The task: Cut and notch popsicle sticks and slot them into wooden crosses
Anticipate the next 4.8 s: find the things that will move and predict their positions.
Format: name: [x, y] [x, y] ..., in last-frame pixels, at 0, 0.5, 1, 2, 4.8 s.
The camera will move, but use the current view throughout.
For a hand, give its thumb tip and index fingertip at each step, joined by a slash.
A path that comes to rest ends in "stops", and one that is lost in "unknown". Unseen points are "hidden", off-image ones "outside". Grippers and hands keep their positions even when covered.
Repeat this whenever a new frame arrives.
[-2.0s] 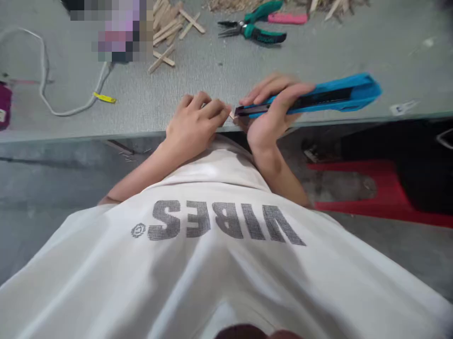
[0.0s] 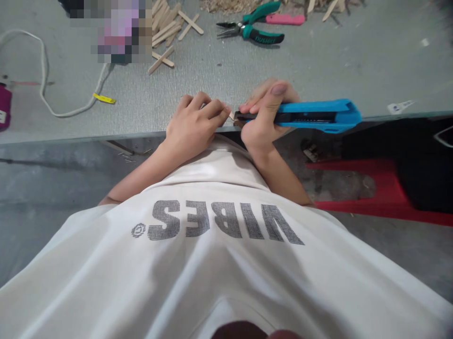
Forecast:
blue utility knife: [299, 116] [300, 113] [301, 117] [304, 94] [299, 121]
right hand: [287, 82]/[250, 113] [288, 77]/[251, 113] [297, 87]/[254, 114] [292, 91]/[251, 100] [286, 83]/[253, 116]

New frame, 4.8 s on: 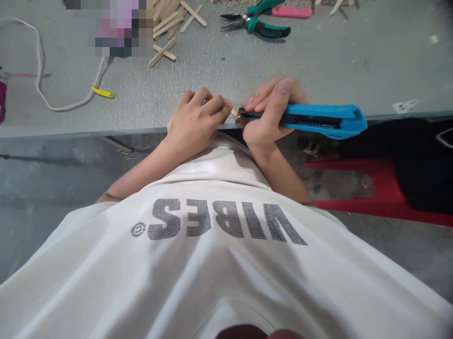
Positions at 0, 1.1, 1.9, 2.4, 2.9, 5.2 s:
blue utility knife: [304, 119] [312, 97] [307, 104] [304, 108] [305, 113] [283, 86]
wooden popsicle stick: [234, 113] [234, 113] [233, 112] [234, 112] [234, 113] [221, 102]
left hand: [219, 125]/[233, 112] [216, 125]/[233, 111] [214, 124]/[232, 112] [216, 124]/[232, 112] [213, 124]/[233, 112] [207, 125]/[216, 99]
right hand: [292, 79]/[256, 113] [309, 86]/[257, 100] unknown

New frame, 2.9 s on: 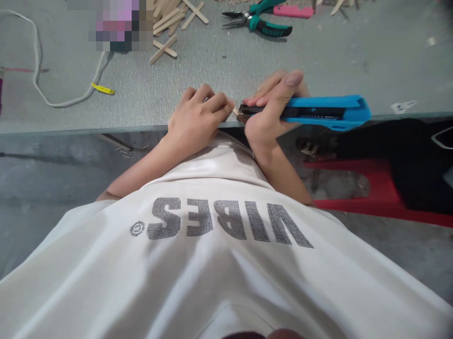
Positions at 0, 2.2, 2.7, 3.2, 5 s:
blue utility knife: [307, 111] [285, 83] hidden hidden [306, 105]
wooden popsicle stick: [235, 111] [222, 100] [229, 99] [236, 99] [237, 113]
left hand: [214, 122]/[234, 111] [208, 123]/[217, 97] [217, 129]/[234, 120] [226, 129]/[231, 84] [227, 110]/[233, 100]
right hand: [302, 69]/[256, 107] [267, 57]/[251, 57] unknown

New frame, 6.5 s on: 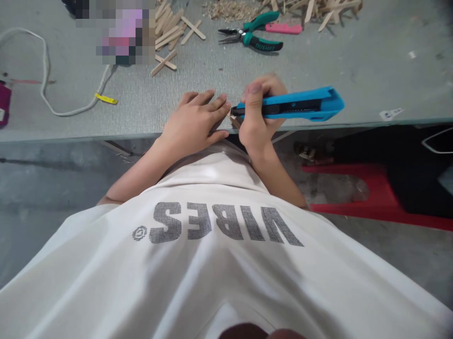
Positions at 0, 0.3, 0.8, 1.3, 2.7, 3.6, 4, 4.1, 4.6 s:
blue utility knife: [289, 106] [289, 107] [285, 112] [285, 116] [278, 125] [293, 132] [304, 132] [300, 126] [298, 117]
right hand: [260, 84]/[244, 106] [254, 86]/[245, 109] [246, 93]/[239, 110] [244, 100]/[245, 114] [238, 100]/[244, 118] [245, 107]/[247, 122] [265, 106]/[248, 112] [260, 106]/[247, 114] [253, 98]/[248, 120]

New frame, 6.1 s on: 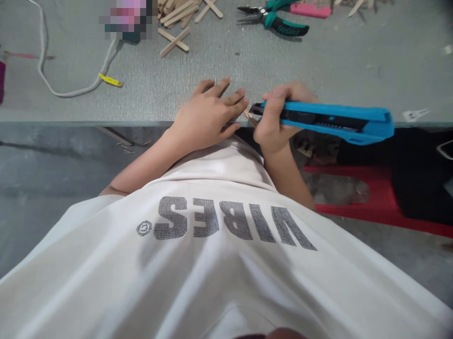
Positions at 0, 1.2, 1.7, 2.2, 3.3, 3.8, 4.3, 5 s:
blue utility knife: [322, 118] [316, 124] [310, 129] [304, 134] outside outside outside outside
wooden popsicle stick: [248, 115] [248, 116] [249, 117] [244, 120] [217, 96] [227, 36] outside [221, 46]
left hand: [233, 123]/[250, 106] [233, 123]/[252, 109] [235, 122]/[251, 111] [237, 113]/[235, 117] [216, 79]/[202, 85] [221, 27]/[212, 47] [211, 4]/[201, 26] [210, 49]/[195, 53]
right hand: [278, 89]/[263, 113] [266, 94]/[261, 114] unknown

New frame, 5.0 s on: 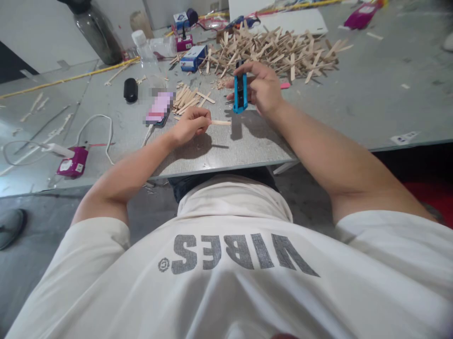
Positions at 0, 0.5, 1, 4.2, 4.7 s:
blue utility knife: [241, 92] [227, 117] [224, 112] [204, 114] [209, 114]
wooden popsicle stick: [218, 122] [214, 114] [222, 113] [211, 127] [216, 129]
left hand: [211, 124]/[202, 129] [208, 115]/[199, 122] [214, 108]/[206, 120] [205, 120]/[200, 137] [210, 121]/[204, 138]
right hand: [230, 77]/[235, 73] [212, 115]/[222, 127] [215, 121]/[216, 109] unknown

